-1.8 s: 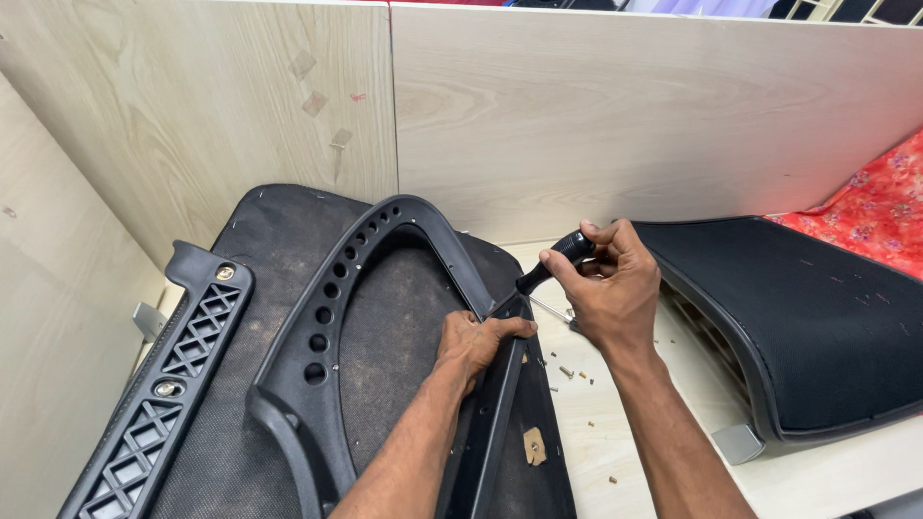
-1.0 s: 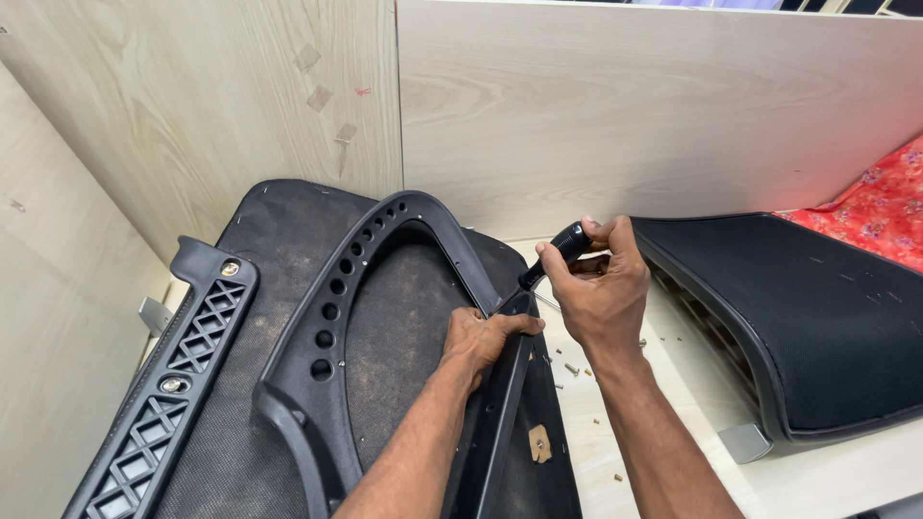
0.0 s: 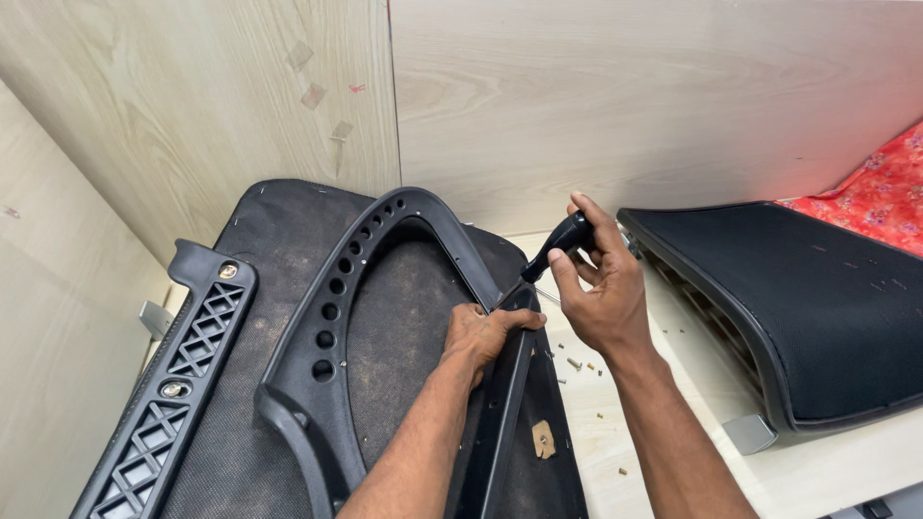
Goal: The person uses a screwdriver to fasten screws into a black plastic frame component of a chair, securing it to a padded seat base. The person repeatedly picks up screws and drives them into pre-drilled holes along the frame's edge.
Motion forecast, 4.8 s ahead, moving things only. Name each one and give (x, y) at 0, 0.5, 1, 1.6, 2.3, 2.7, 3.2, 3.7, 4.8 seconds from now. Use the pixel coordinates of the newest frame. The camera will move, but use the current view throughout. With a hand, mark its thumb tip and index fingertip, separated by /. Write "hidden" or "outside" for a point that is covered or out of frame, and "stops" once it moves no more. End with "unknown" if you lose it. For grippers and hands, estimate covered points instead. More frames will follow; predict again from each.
black-handled screwdriver: (548, 255) (554, 272) (545, 256) (545, 258) (527, 264) (536, 261) (547, 271) (544, 273) (530, 258)
right hand: (553, 252)/(573, 197) (548, 246)/(575, 230) (546, 253)/(557, 231) (547, 231)/(567, 205) (531, 263)/(538, 227) (539, 258)/(548, 223) (543, 265)/(571, 236) (592, 206)/(573, 218) (554, 188)/(535, 194)

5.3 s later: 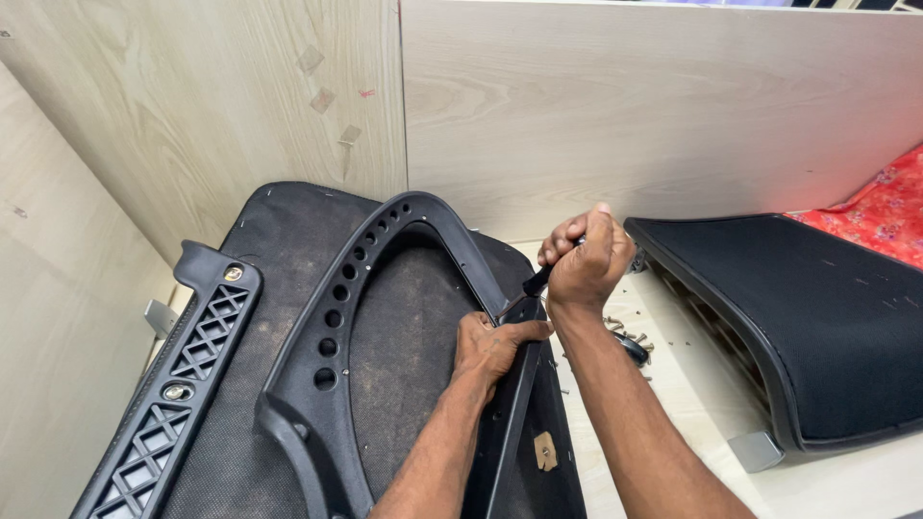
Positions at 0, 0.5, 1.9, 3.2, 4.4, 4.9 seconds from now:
black-handled screwdriver: (544, 275) (579, 291) (727, 359) (722, 351) (712, 374) (736, 332)
left hand: (544, 332)/(520, 336) (544, 331)/(525, 341) (666, 406)/(638, 375) (673, 394)/(658, 353) (661, 401)/(655, 381) (635, 335)/(640, 348)
right hand: (600, 210)/(574, 240) (647, 231)/(614, 263) (721, 331)/(732, 306) (699, 340)/(702, 347) (691, 373)/(697, 356) (709, 325)/(721, 318)

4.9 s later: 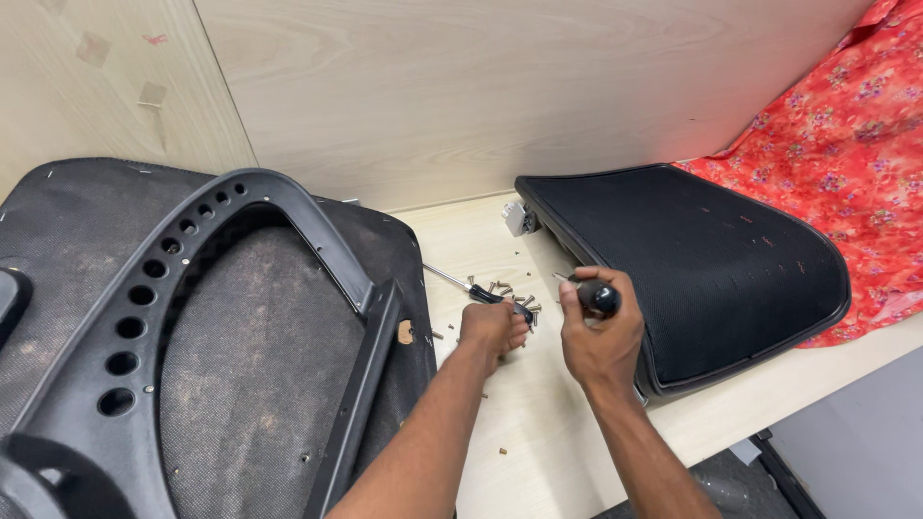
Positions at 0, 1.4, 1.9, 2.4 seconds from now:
black-handled screwdriver: (590, 293) (584, 275) (589, 267) (559, 233)
small metal screw: hidden (488, 283) (487, 285) (448, 243)
left hand: (513, 299)/(520, 312) (482, 285)/(497, 283) (484, 287)/(501, 291) (467, 261)/(456, 244)
right hand: (564, 287)/(577, 278) (583, 251)/(593, 246) (593, 237)/(621, 240) (566, 209)/(598, 203)

